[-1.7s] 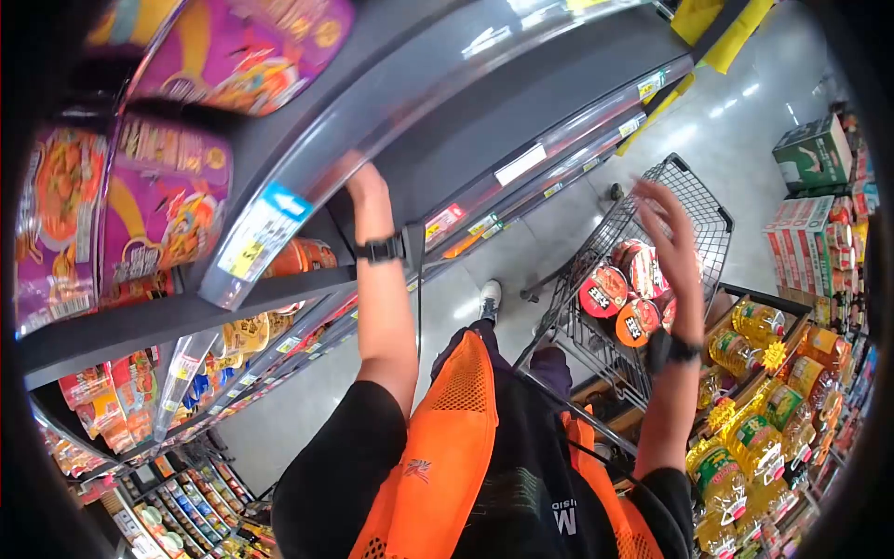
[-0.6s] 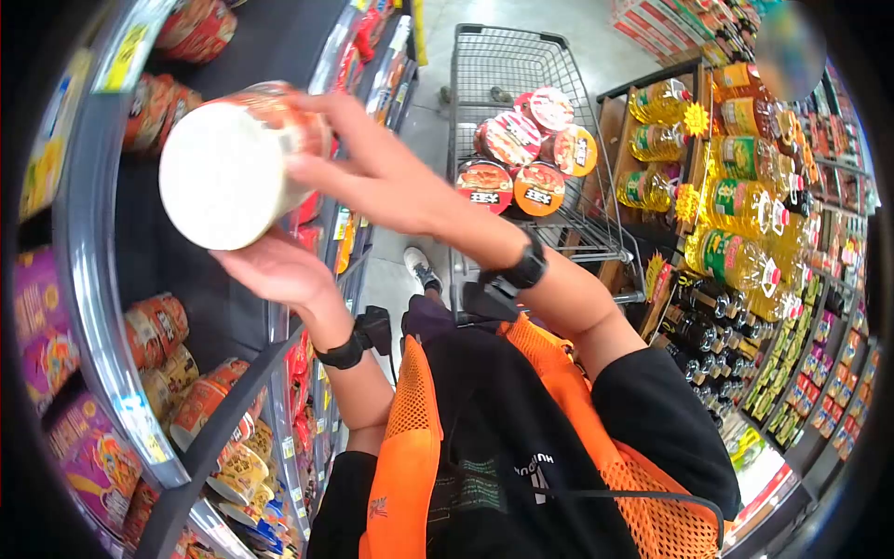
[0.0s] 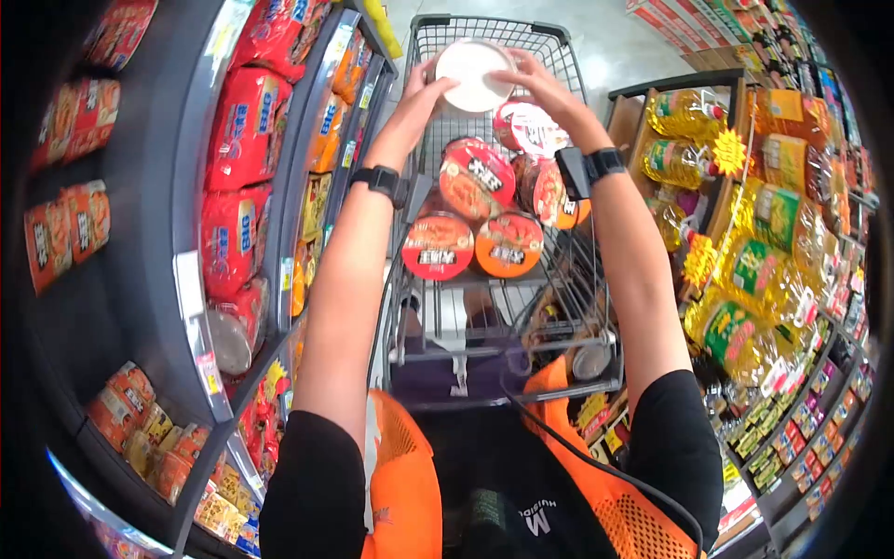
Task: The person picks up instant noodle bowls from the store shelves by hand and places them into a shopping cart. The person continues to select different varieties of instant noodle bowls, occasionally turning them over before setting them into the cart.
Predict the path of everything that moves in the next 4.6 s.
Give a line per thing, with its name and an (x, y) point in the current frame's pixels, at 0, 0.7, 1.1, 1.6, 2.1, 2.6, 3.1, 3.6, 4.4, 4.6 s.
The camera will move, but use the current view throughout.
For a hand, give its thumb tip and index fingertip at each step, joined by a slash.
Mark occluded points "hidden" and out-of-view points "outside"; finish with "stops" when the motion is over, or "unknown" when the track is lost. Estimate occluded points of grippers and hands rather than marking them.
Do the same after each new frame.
stack of orange noodle bowls with white bases: (474, 75) (444, 105) stops
stack of orange-lidded noodle bowls: (67, 231) (67, 231) (67, 231) (85, 238) (98, 319) (494, 29) (519, 59) stops
stack of red-lidded noodle bowls: (77, 122) (77, 122) (77, 122) (77, 122) (77, 122) (77, 122) (77, 122) (77, 122) (92, 127) (95, 129)
left hand: (456, 78)/(434, 59) (452, 121)/(448, 103) (78, 338)/(71, 309) (81, 264)/(75, 245) (138, 375)/(130, 304) (486, 40)/(468, 27) (515, 65)/(505, 68) (421, 62)/(430, 40) (61, 193)/(70, 171) (48, 201)/(58, 174)
right hand: (495, 74)/(498, 55) (448, 100)/(450, 77) (324, 34)/(307, 12) unknown

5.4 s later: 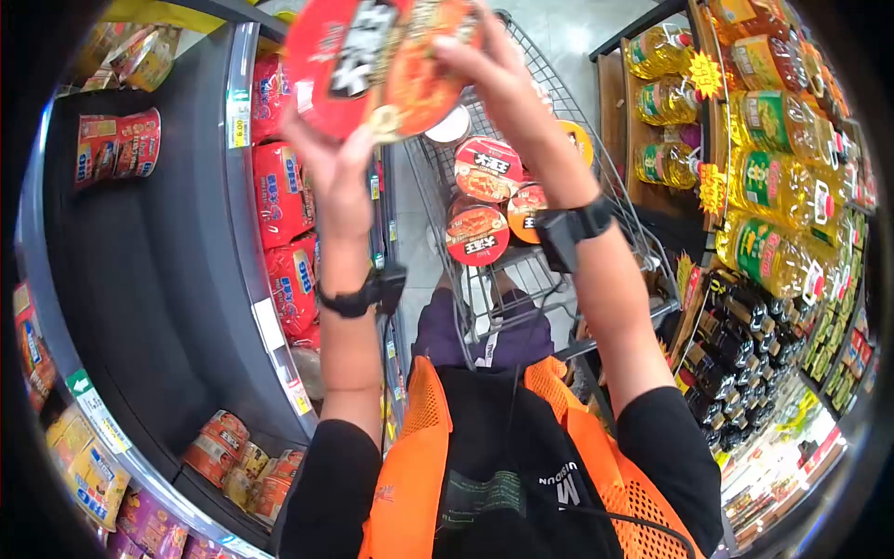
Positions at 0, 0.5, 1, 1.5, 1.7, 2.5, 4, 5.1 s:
stack of red-lidded noodle bowls: (380, 59) (420, 54) (425, 72) (441, 78) stops
stack of red BIG noodle bowls: (117, 147) (117, 147) (117, 147) (117, 147) (117, 147) hidden (445, 48) (476, 131)
left hand: (361, 124)/(303, 86) (402, 55)/(393, 59) (413, 76)/(415, 77) (274, 133)/(290, 109) (118, 229)/(129, 201) (111, 225)/(121, 201) (410, 81)/(403, 60) (461, 118)/(464, 116)
right hand: (436, 50)/(436, 11) (436, 44)/(441, 41) (434, 63)/(435, 64) (443, 101)/(438, 88) (334, 84)/(327, 73) (108, 158)/(117, 135) (509, 50)/(486, 37) (488, 107)/(488, 104)

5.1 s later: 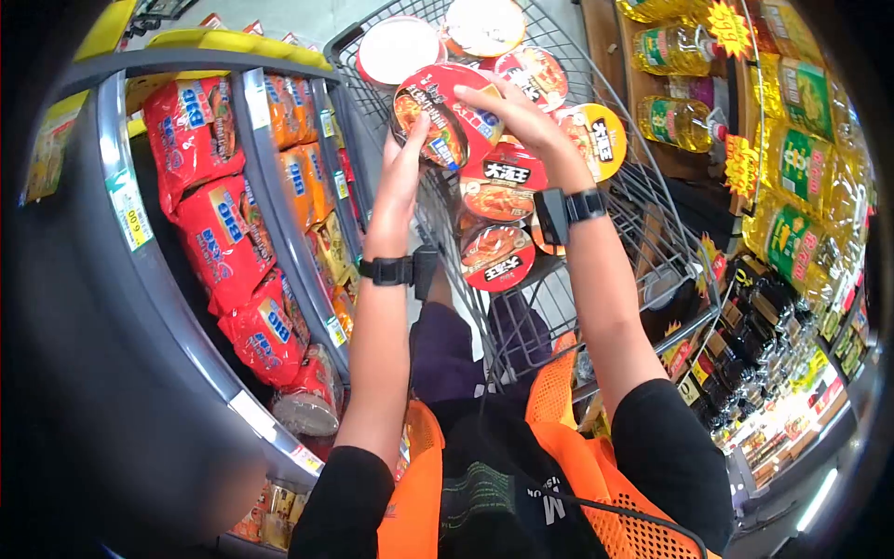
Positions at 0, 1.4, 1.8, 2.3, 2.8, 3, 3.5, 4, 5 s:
stack of red BIG noodle bowls: (448, 116) (528, 85) stops
orange noodle bowl with white base: hidden (321, 540) (321, 540) (321, 540) (320, 538) outside (426, 537) (426, 310) (443, 134)
wire shopping cart: (524, 189) (524, 189) (524, 189) (524, 189) (524, 189) (524, 189) (524, 189) (528, 180) (517, 171)
left hand: (422, 112)/(428, 104) (385, 416)/(359, 381) (403, 499)/(386, 482) outside (342, 555)/(304, 555) outside outside (468, 355)/(388, 347) (484, 146)/(406, 117)
right hand: (460, 93)/(459, 82) (470, 81)/(501, 10) (392, 485)/(376, 480) (416, 547)/(409, 543) (445, 540)/(437, 536) (450, 541)/(442, 536) (466, 555)/(433, 537) (706, 325)/(717, 301) (706, 287)/(704, 281)

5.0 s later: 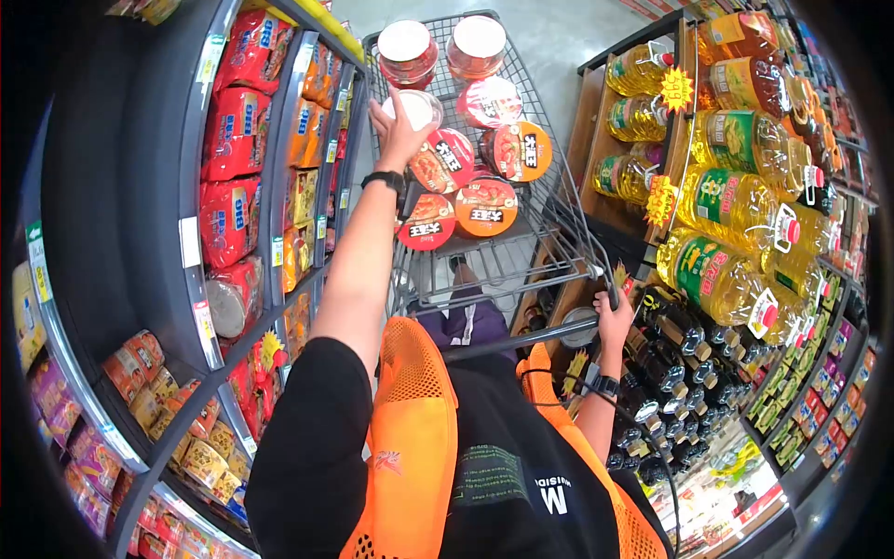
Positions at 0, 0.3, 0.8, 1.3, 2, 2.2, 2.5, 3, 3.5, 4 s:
orange-lidded noodle bowl: (198, 411) (198, 411) (198, 411) (187, 410) (214, 459) (260, 481) (425, 426) (552, 218) (481, 100) (484, 103)
wire shopping cart: (464, 170) (463, 176) (484, 153) (470, 160) (463, 171) (456, 174) (456, 174) (456, 174) (457, 172) (464, 167)
left hand: (432, 122)/(389, 87) (363, 215)/(352, 189) (202, 444)/(194, 447) (213, 430)/(165, 398) (238, 468)/(190, 442) (282, 489)/(248, 469) (400, 463)/(407, 480) (434, 375)/(436, 322) (426, 366)/(428, 343) (422, 360)/(423, 347)
right hand: (605, 292)/(605, 288) (602, 293)/(602, 287) (606, 274)/(626, 259) (553, 306)/(557, 294) (533, 320)/(542, 306) (474, 351)/(477, 320) (460, 378)/(433, 343) (607, 237)/(576, 200) (480, 106)/(488, 63) (558, 181)/(565, 165)

